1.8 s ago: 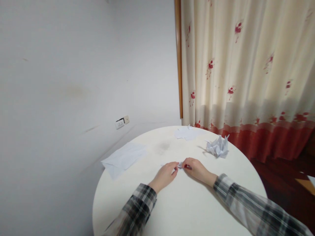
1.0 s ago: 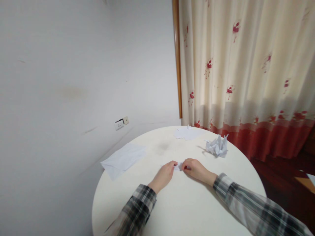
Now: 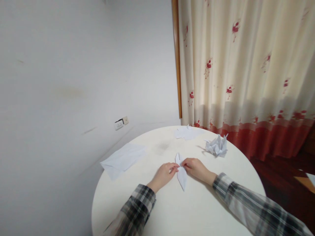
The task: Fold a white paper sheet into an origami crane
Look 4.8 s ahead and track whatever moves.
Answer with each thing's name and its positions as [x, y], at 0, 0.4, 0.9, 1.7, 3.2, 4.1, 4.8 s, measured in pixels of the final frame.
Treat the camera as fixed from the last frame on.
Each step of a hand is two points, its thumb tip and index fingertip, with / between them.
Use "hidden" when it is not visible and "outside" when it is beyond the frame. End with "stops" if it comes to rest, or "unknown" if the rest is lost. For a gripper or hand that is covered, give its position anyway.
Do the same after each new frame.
white folded origami paper: [181, 172] [180, 171] [180, 171] [180, 172] [182, 182] [183, 186] [184, 187]
left hand: [176, 169]/[180, 168] [177, 172]/[181, 166] [178, 170]/[181, 165] [178, 170]/[180, 164] [180, 177]/[180, 164] [181, 182]/[178, 163] [180, 183]/[178, 164]
right hand: [186, 167]/[182, 168] [185, 168]/[181, 167] [184, 169]/[181, 168] [182, 170]/[178, 164] [181, 173]/[178, 168] [183, 178]/[179, 168] [183, 178]/[179, 169]

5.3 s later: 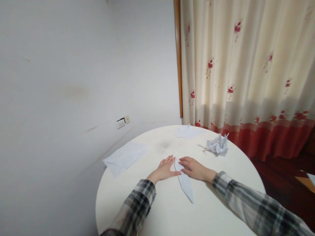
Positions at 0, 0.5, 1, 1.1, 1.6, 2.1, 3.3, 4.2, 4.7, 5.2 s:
white folded origami paper: [184, 180] [182, 177] [183, 177] [182, 177] [181, 177] [182, 177] [180, 174] stops
left hand: [181, 174]/[176, 158] [183, 171]/[183, 170] [180, 190]/[185, 169] [180, 189]/[185, 169] [181, 168]/[184, 171] [178, 190]/[185, 171] [178, 171]/[182, 166] [179, 167]/[178, 168] [179, 168]/[179, 167] [178, 167]/[178, 156]
right hand: [182, 171]/[179, 164] [182, 173]/[182, 168] [184, 177]/[182, 168] [184, 177]/[182, 168] [186, 166]/[181, 169] [186, 170]/[181, 170] [184, 170]/[182, 169] [182, 167]/[184, 168] [183, 165]/[184, 165] [184, 166]/[181, 156]

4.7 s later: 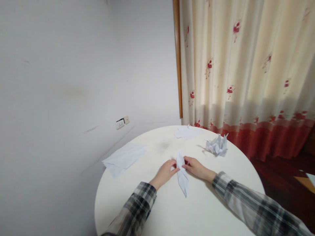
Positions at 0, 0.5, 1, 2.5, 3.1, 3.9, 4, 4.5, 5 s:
left hand: [179, 169]/[179, 168] [178, 168]/[178, 156] [177, 168]/[178, 158] [177, 167]/[181, 162] [177, 165]/[180, 161] [177, 169]/[177, 160] [177, 169]/[177, 162] [177, 169]/[177, 165] [177, 168]/[177, 165]
right hand: [183, 166]/[184, 166] [184, 167]/[181, 157] [184, 167]/[180, 157] [184, 167]/[180, 165] [184, 166]/[181, 164] [184, 168]/[180, 163] stops

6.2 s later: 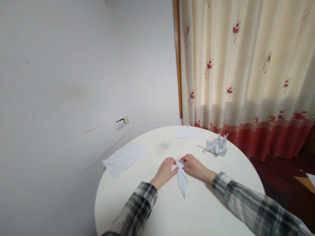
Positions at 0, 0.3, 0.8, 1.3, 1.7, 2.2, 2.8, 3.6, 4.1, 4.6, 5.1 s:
white folded origami paper: [182, 176] [182, 176] [181, 176] [181, 176] [181, 175] [178, 175] [180, 169] [184, 170] [181, 174] stops
right hand: [185, 168]/[181, 161] [184, 168]/[181, 162] [184, 168]/[181, 160] [184, 168]/[181, 159] [184, 167]/[181, 159] [183, 167]/[183, 166] [184, 159]/[186, 167] [183, 161]/[182, 160] [182, 166]/[180, 157] [182, 167]/[180, 162] [182, 168]/[181, 162]

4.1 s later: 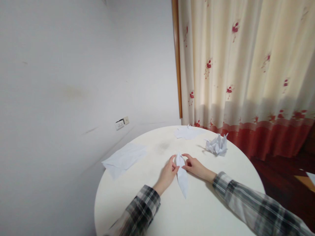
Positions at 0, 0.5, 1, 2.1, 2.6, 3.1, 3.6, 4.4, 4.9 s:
white folded origami paper: [182, 174] [183, 175] [181, 175] [183, 176] [181, 168] stops
left hand: [178, 167]/[176, 157] [178, 167]/[177, 160] [178, 168]/[180, 161] [180, 176]/[183, 170] [179, 171]/[181, 174] [177, 167]/[176, 172] [179, 169]/[179, 168] [179, 170]/[180, 162] [178, 170]/[178, 158]
right hand: [183, 167]/[181, 158] [183, 168]/[181, 162] [183, 168]/[181, 163] [184, 169]/[182, 166] [188, 168]/[182, 167] [183, 170]/[183, 168] [183, 170]/[185, 170] [185, 168]/[181, 159] [185, 168]/[181, 163]

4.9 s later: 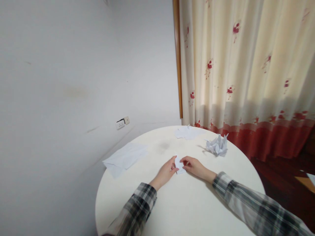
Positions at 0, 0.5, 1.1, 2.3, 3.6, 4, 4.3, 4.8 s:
left hand: [177, 169]/[178, 157] [178, 168]/[180, 163] [182, 174]/[185, 167] [179, 170]/[180, 169] [177, 168]/[179, 162] [176, 167]/[178, 167] [177, 166]/[179, 166] [179, 169]/[179, 168]
right hand: [184, 167]/[180, 162] [184, 168]/[180, 164] [182, 166]/[181, 164] [185, 166]/[183, 168] [183, 167]/[183, 168] [182, 171]/[182, 165] [183, 171]/[183, 165] [183, 168]/[182, 162]

